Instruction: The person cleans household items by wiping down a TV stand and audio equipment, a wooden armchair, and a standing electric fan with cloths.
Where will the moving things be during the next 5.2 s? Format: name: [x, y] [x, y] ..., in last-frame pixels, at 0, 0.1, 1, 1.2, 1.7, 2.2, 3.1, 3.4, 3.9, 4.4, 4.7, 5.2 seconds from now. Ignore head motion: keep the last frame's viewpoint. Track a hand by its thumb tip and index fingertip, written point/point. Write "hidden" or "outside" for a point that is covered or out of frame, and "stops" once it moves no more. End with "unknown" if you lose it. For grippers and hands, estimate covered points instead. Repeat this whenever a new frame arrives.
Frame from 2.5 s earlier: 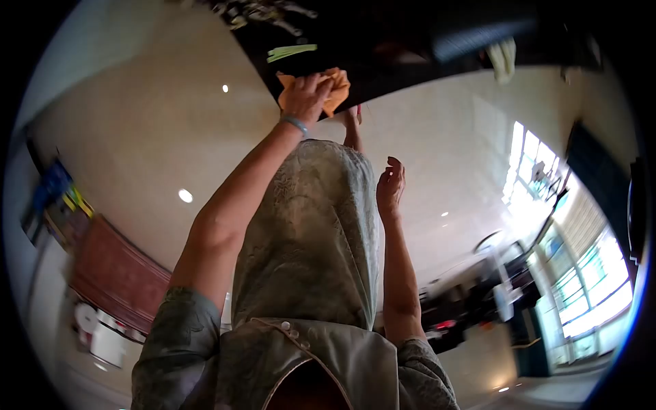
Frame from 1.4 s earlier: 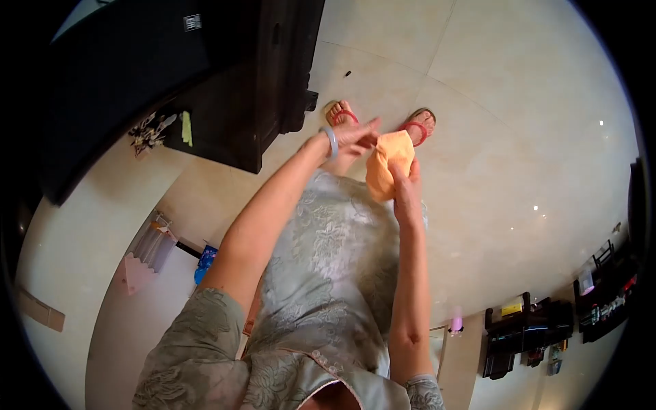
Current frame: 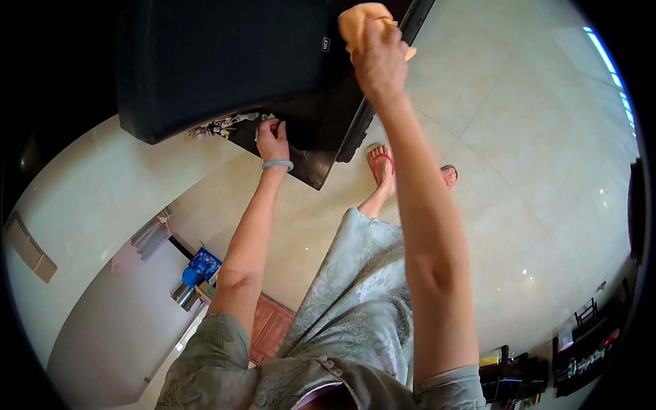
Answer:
orange cleaning cloth: [369, 29] [360, 45] [431, 232] [420, 283] [86, 171] [132, 95] [110, 61] [95, 99] [107, 30] [100, 93] [111, 40] outside
left hand: [282, 122]/[275, 121] [280, 121]/[272, 120] [390, 203]/[378, 182] [447, 297]/[428, 228] [85, 163]/[68, 158] [144, 76]/[125, 30] [125, 55]/[107, 32] [105, 115]/[91, 105] [119, 14]/[103, 3] [110, 117]/[91, 98] [119, 40]/[102, 32] [153, 3]/outside
right hand: [363, 47]/[373, 27] [356, 68]/[356, 45] [431, 231]/[430, 212] [454, 289]/[421, 262] [442, 390]/[454, 330] [57, 151]/[128, 12] outside outside [520, 75]/outside unknown

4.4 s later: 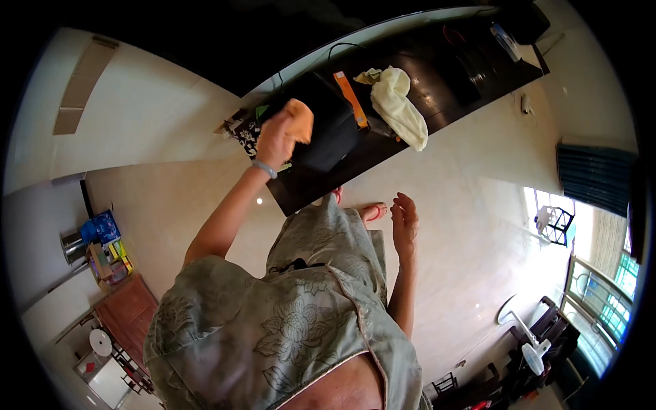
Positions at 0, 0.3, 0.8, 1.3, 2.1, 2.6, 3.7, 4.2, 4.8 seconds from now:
orange cleaning cloth: [297, 121] [303, 87] [353, 143] [507, 203] [567, 189] [585, 161] [572, 43] [546, 18] [541, 13]
left hand: [290, 133]/[292, 117] [305, 92]/[305, 76] [350, 140]/[353, 126] [512, 209]/[514, 187] [575, 159]/[573, 156] [576, 133]/[575, 130] [556, 52]/[554, 46] [546, 32]/[541, 18] [545, 31]/[541, 18]
right hand: [396, 207]/[398, 194] [399, 208]/[402, 196] [425, 198]/[429, 187] [514, 209]/[502, 188] [573, 193]/[568, 185] [590, 163]/[584, 157] [573, 43]/[571, 40] [544, 21]/[541, 13] [537, 11]/[534, 4]

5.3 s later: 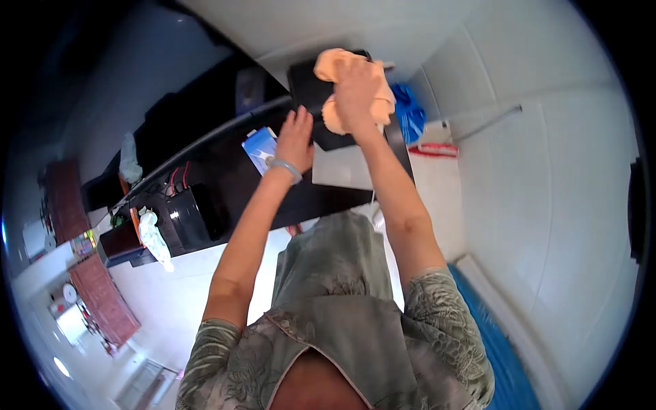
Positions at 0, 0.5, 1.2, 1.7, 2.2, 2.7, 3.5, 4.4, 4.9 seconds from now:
orange cleaning cloth: [357, 88] [378, 182] [394, 207] [375, 282] [330, 347] [333, 390] [371, 407] outside outside
left hand: [308, 146]/[309, 115] [323, 131]/[317, 97] [322, 131]/[322, 97] [338, 219]/[345, 191] [333, 344]/[338, 335] [338, 390]/[343, 383] [378, 409]/[379, 405] outside outside
right hand: [341, 79]/[342, 65] [387, 179]/[391, 162] [387, 214]/[386, 202] [380, 295]/[384, 282] [321, 359]/[337, 350] [320, 398]/[331, 391] outside outside outside

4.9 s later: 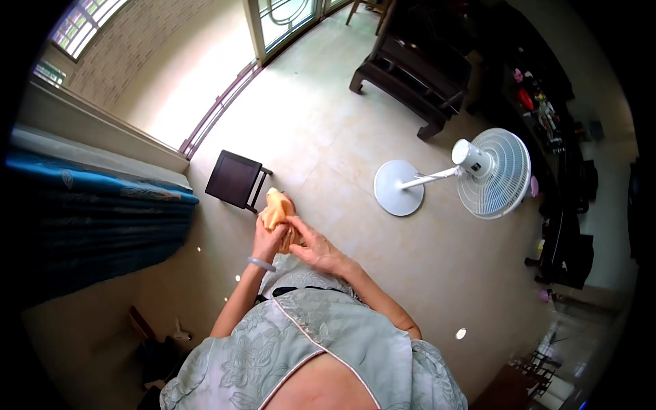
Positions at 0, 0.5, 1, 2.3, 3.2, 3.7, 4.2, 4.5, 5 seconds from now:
orange cleaning cloth: [279, 217] [235, 195] [213, 191] [314, 149] [402, 80] [467, 79] [455, 76] [427, 64] [404, 41]
left hand: [285, 224]/[272, 210] [238, 195]/[226, 196] [217, 187]/[208, 196] [311, 152]/[310, 145] [367, 40]/[368, 37] outside outside stops
right hand: [293, 245]/[291, 215] [306, 166]/[308, 156] [310, 161]/[310, 155] [316, 136]/[324, 126] [411, 73]/[410, 77] [470, 73]/[477, 79] [450, 76]/[457, 74] [417, 59]/[422, 57] [402, 45]/[408, 36]

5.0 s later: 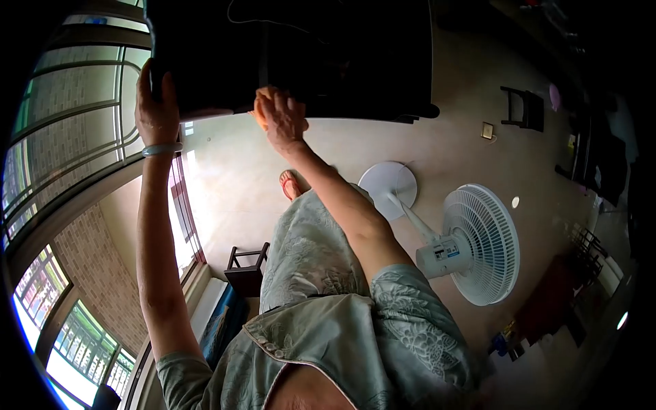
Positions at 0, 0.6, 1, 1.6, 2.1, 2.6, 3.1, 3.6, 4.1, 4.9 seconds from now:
orange cleaning cloth: [266, 109] [432, 112] [416, 119] [405, 118] [378, 131] [373, 134] [291, 143] [318, 140] [357, 140] [296, 134]
left hand: [168, 74]/[151, 62] [169, 74]/[151, 64] [281, 108]/[281, 93] [277, 98]/[278, 90] [272, 114]/[267, 100] [275, 122]/[269, 113] [280, 130]/[276, 127] [273, 132]/[269, 121] [272, 133]/[270, 127] [275, 128]/[273, 124]
right hand: [269, 117]/[264, 94] [439, 102]/[443, 91] [424, 98]/[436, 95] [436, 113]/[435, 103] [386, 128]/[400, 125] [375, 129]/[386, 129] [272, 140]/[270, 138] [317, 136]/[314, 134] [348, 130]/[362, 128] [277, 137]/[270, 134]

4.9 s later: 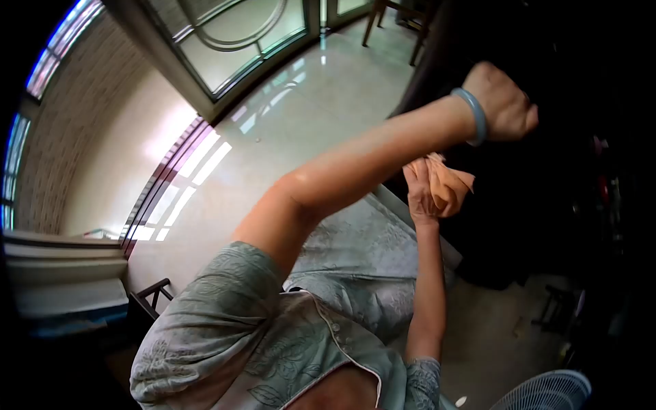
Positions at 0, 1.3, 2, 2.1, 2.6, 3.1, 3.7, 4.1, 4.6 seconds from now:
orange cleaning cloth: [446, 187] [479, 243] [467, 224] [483, 246] [492, 280] [481, 281] [498, 286] [492, 283] [503, 268]
left hand: [532, 111]/[505, 114] [538, 117]/[520, 115] [518, 92]/[506, 85] [519, 92]/[505, 85] [526, 98]/[510, 90] [517, 90]/[506, 82] stops
right hand: [412, 172]/[410, 157] [475, 235]/[485, 220] [458, 214]/[465, 203] [478, 235]/[486, 225] [506, 257]/[514, 255] [493, 279]/[504, 269] [514, 279]/[526, 270] [515, 283]/[527, 276] [510, 262]/[528, 267]

